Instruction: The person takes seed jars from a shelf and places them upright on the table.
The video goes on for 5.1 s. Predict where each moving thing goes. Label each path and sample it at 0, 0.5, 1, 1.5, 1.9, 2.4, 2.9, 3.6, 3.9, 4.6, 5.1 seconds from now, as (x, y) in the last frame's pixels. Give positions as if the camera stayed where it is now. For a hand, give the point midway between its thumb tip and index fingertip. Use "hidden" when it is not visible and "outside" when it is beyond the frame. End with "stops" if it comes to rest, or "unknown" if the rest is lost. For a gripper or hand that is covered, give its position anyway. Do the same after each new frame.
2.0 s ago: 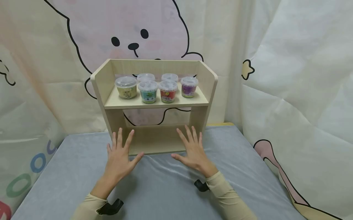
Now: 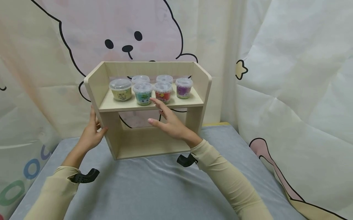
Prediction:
green-label seed jar: (143, 94) (143, 94) (143, 94) (139, 92) (138, 93) (137, 96) (132, 109) (134, 138) (132, 145) (119, 159) (119, 160)
right hand: (152, 109) (149, 101) (147, 97) (142, 90) (140, 85) (137, 89) (131, 105) (132, 137) (130, 146) (117, 159) (117, 160)

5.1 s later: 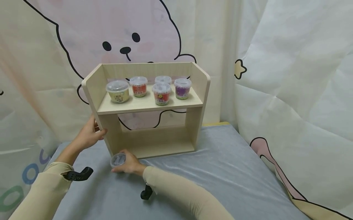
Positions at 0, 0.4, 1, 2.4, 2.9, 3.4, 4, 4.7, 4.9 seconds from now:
right hand: (117, 163) (117, 162) (126, 151) (153, 137) (166, 125) (175, 108) (178, 95) (172, 87) (170, 87)

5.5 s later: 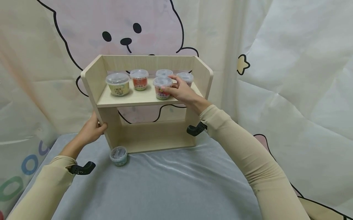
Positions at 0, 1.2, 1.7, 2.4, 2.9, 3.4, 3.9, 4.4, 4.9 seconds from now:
red-label seed jar: (163, 88) (149, 114) (143, 134) (142, 142) (139, 145) (138, 148) (136, 154) stops
right hand: (167, 81) (153, 111) (145, 132) (144, 141) (141, 144) (140, 147) (138, 153) stops

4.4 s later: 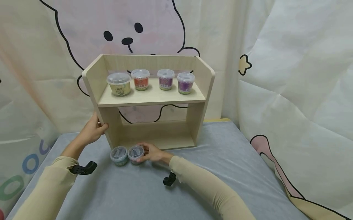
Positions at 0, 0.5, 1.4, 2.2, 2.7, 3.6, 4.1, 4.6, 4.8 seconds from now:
right hand: (138, 154) (140, 153) (156, 132) (176, 105) (190, 93) (197, 79) (195, 74) (189, 75) (189, 76)

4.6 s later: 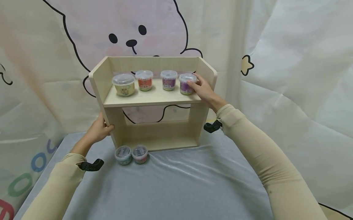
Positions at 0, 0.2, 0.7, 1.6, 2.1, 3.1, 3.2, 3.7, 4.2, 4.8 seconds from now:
purple-label seed jar: (188, 84) (188, 84) (187, 86) (186, 88) (182, 92) (171, 115) (170, 118) (166, 129) (159, 137) (157, 147)
right hand: (192, 76) (192, 77) (190, 79) (187, 83) (184, 87) (172, 111) (172, 114) (168, 126) (161, 134) (159, 145)

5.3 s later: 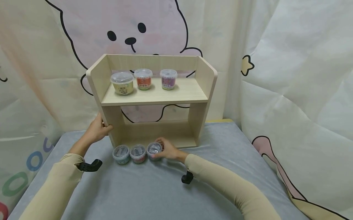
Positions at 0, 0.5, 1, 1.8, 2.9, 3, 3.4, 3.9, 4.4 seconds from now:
right hand: (156, 150) (157, 148) (159, 144) (163, 119) (177, 75) (176, 74) (172, 73) (170, 74) (169, 75)

